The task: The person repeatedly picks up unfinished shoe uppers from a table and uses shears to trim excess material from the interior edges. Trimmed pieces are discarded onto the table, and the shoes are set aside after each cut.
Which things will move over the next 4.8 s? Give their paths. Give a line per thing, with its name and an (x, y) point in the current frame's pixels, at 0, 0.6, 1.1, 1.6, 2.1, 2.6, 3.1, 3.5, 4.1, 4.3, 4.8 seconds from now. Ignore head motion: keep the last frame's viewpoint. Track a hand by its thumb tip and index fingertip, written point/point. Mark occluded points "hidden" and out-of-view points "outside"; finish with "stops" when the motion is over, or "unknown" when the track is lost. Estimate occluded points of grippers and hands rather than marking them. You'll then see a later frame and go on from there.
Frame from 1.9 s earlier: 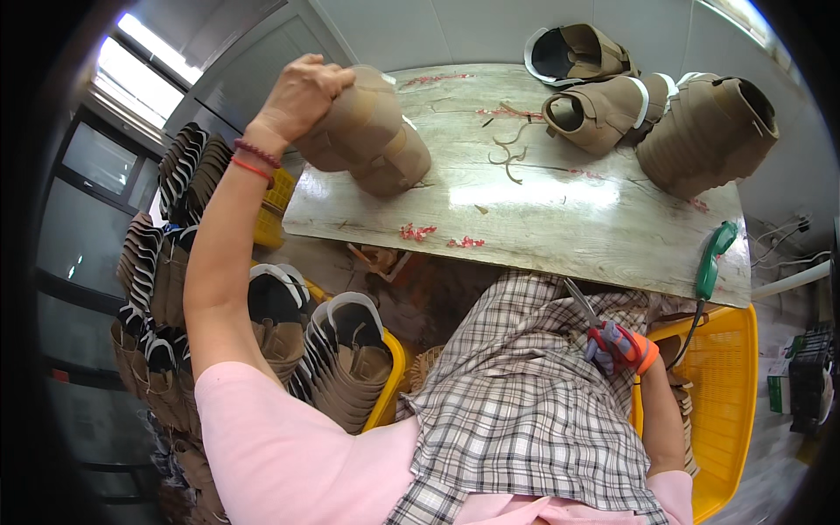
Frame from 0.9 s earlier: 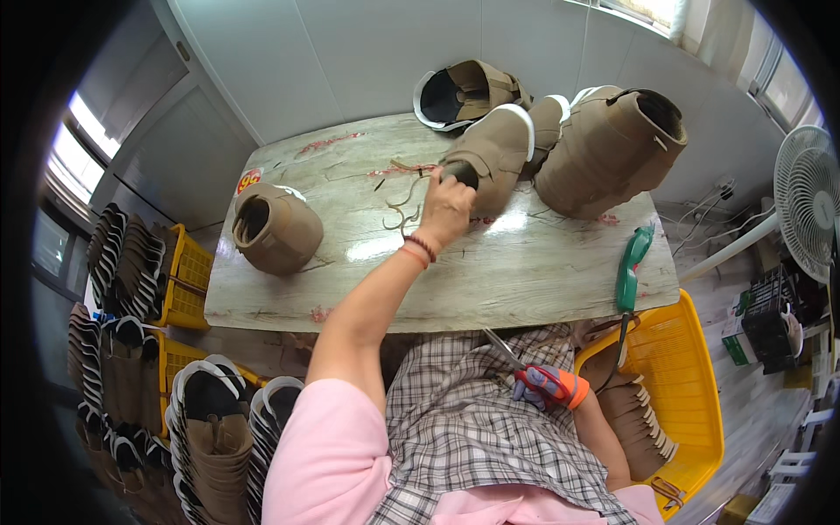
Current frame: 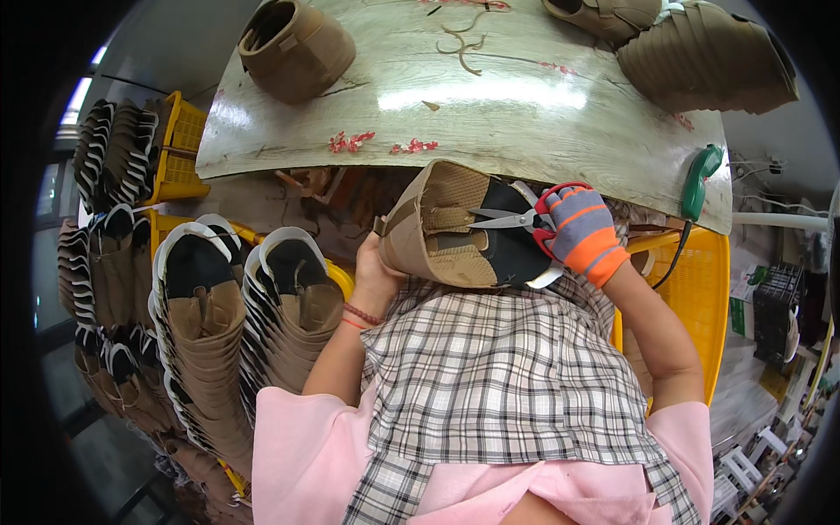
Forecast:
red-handled shears: (528, 219) (537, 221) (539, 220) (536, 220) (508, 204) (506, 203) (527, 196) (522, 265) (519, 267) (517, 268) (493, 260)
brown shoe upper: (459, 227) (462, 224) (463, 222) (463, 221) (463, 221) (468, 225) (464, 216) (458, 247) stops
left hand: (376, 218)/(408, 216) (395, 216)/(422, 199) (410, 203)/(424, 195) (408, 201)/(425, 194) (415, 193)/(436, 184) (417, 193)/(432, 183) (402, 197)/(419, 186) (411, 267)/(409, 243) (421, 268)/(414, 242) (422, 269)/(415, 244) (413, 272)/(413, 255)
right hand: (543, 230)/(550, 209) (547, 232)/(553, 214) (550, 232)/(555, 215) (549, 229)/(553, 214) (525, 215)/(532, 200) (526, 214)/(530, 198) (540, 213)/(547, 198) (535, 275)/(541, 256) (537, 275)/(543, 261) (533, 274)/(540, 257) (507, 271)/(512, 253)

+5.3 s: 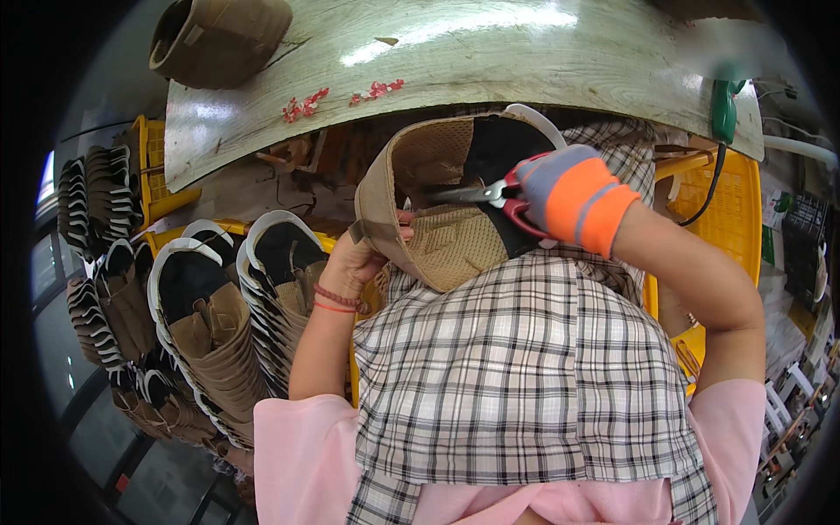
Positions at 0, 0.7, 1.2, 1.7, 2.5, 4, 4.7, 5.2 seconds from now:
red-handled shears: (493, 194) (510, 204) (483, 207) (481, 208) (504, 168) (529, 167) (601, 198) (595, 176)
brown shoe upper: (446, 197) (448, 205) (444, 203) (443, 202) (446, 195) (458, 179) (501, 111) hidden
left hand: (403, 235)/(405, 212) (408, 232)/(408, 210) (403, 233)/(402, 208) (405, 232)/(405, 210) (372, 170)/(386, 160) (404, 162)/(416, 143) (405, 130)/(425, 70) unknown
right hand: (523, 208)/(528, 181) (529, 242)/(548, 199) (493, 251)/(530, 206) (496, 237)/(531, 212) (480, 179)/(539, 216) (533, 163)/(559, 208) (620, 201)/(587, 220) (625, 183)/(576, 208)

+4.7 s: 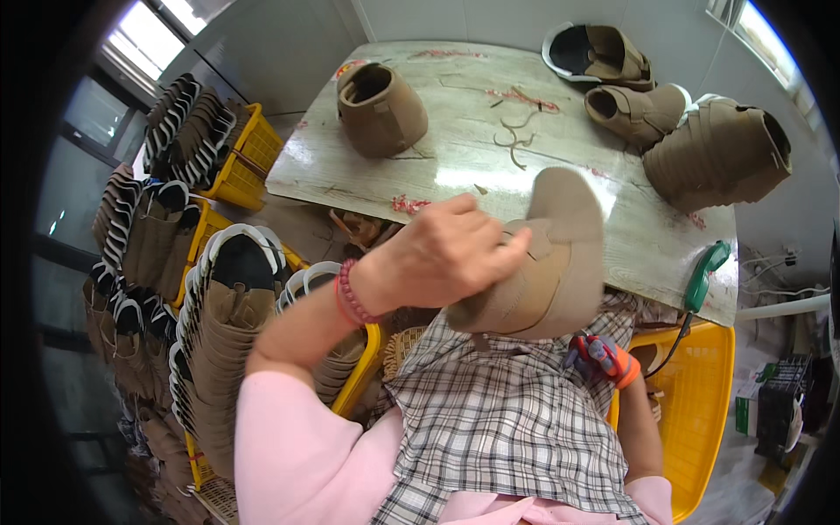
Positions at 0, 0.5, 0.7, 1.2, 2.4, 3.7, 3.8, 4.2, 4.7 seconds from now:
red-handled shears: (587, 348) (587, 330) (587, 332) (593, 330) (566, 318) (524, 295) (527, 294) (525, 295) (550, 317)
brown shoe upper: (541, 262) (355, 58) (373, 107) (383, 112) stops
brown shoe upper: (635, 113) (635, 113) (635, 113) (635, 113) (495, 315) (490, 305) (491, 305) (492, 305) (486, 310)
left hand: (492, 253)/(515, 227) (345, 11)/(346, 13) (369, 56)/(366, 58) (450, 35)/(451, 34) (430, 268)/(445, 275) (451, 273)/(468, 268) (450, 275)/(470, 267) (451, 277)/(470, 267) (443, 278)/(463, 277)
right hand: (599, 350)/(571, 365) (606, 337)/(566, 354) (607, 341)/(567, 356) (613, 340)/(564, 354) (575, 330)/(585, 313) (545, 309)/(548, 290) (547, 309)/(551, 292) (547, 306)/(550, 292) (567, 329)/(575, 316)

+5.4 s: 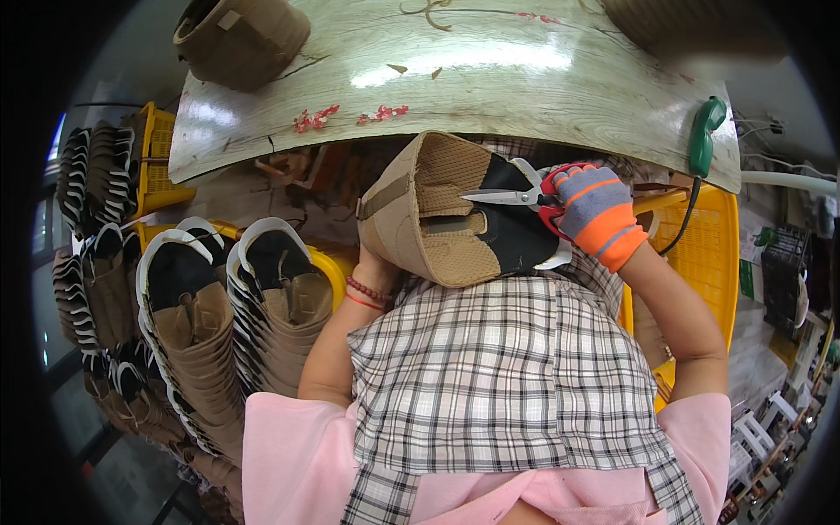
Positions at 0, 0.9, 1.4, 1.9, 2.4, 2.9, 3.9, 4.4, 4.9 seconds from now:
red-handled shears: (533, 198) (556, 190) (514, 241) (522, 241) (530, 241) (478, 226) (525, 225) (519, 230) (475, 228)
left hand: (382, 191)/(403, 181) (385, 211)/(402, 203) (403, 236)/(400, 207) (409, 246)/(402, 228) (406, 247)/(403, 230) (390, 238)/(400, 230) (401, 243)/(399, 224) (402, 247)/(407, 227) (398, 249)/(402, 231)
right hand: (554, 208)/(558, 191) (555, 202)/(564, 186) (532, 252)/(536, 231) (541, 252)/(546, 231) (548, 251)/(553, 233) (506, 236)/(508, 216) (534, 246)/(547, 216) (521, 272)/(550, 231) (490, 256)/(517, 232)

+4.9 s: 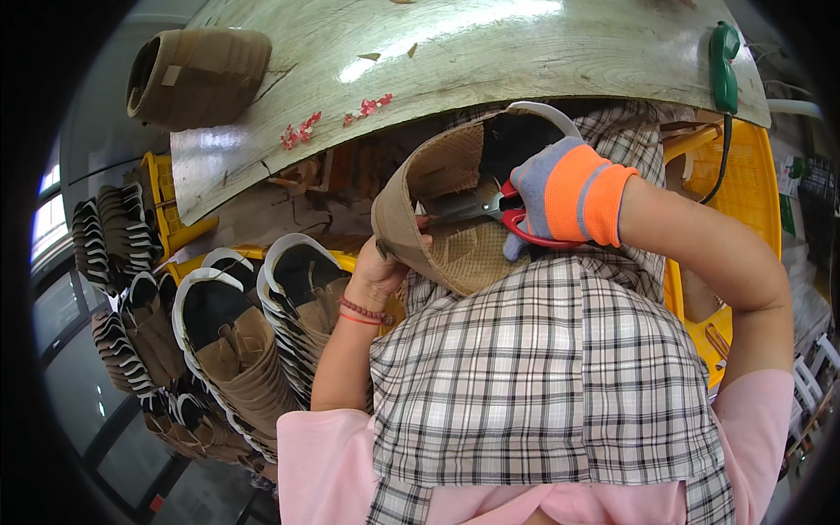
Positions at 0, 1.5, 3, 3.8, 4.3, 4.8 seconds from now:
red-handled shears: (495, 206) (524, 171) (498, 197) (553, 172) (547, 174) (544, 187)
brown shoe upper: (457, 201) (461, 194) (452, 199) (475, 191) stops
left hand: (421, 240)/(423, 219) (375, 188)/(388, 172) (371, 188)/(381, 171) (409, 181)/(415, 160) (414, 202)/(410, 164) (390, 188)/(415, 156)
right hand: (516, 234)/(541, 201) (504, 192)/(561, 208) (486, 238)/(543, 212) (560, 172)/(587, 213) (541, 189)/(579, 205) (551, 209)/(578, 200)

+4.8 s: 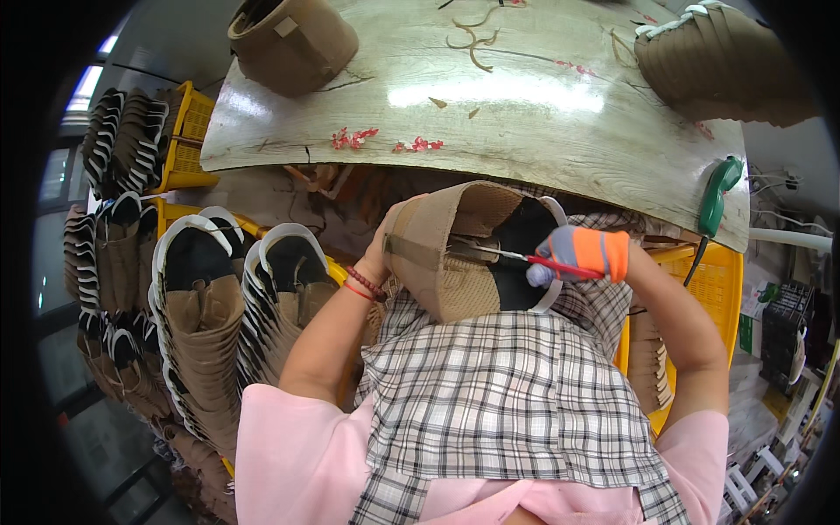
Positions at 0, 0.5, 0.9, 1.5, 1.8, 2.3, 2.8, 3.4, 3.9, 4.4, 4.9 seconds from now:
red-handled shears: (529, 259) (596, 253) (597, 259) (600, 263) (597, 261) (605, 265) (610, 257) (671, 213) (613, 261) (580, 252) (542, 246)
brown shoe upper: (466, 251) (518, 140) hidden (280, 42) stops
brown shoe upper: hidden outside outside outside outside outside outside (604, 105) (524, 207) (466, 238) (465, 242)
brown shoe upper: hidden outside outside outside outside outside (555, 48) (543, 49) stops
left hand: (404, 217)/(433, 199) (483, 103)/(517, 71) unknown
right hand: (530, 278)/(553, 278) (609, 273)/(574, 274) (615, 273)/(570, 279) (615, 274)/(575, 288) (610, 275)/(567, 285) (620, 274)/(577, 290) (626, 268)/(581, 281) (656, 239)/(630, 203) (566, 282)/(567, 256) (580, 273)/(597, 250) (560, 262)/(569, 241)

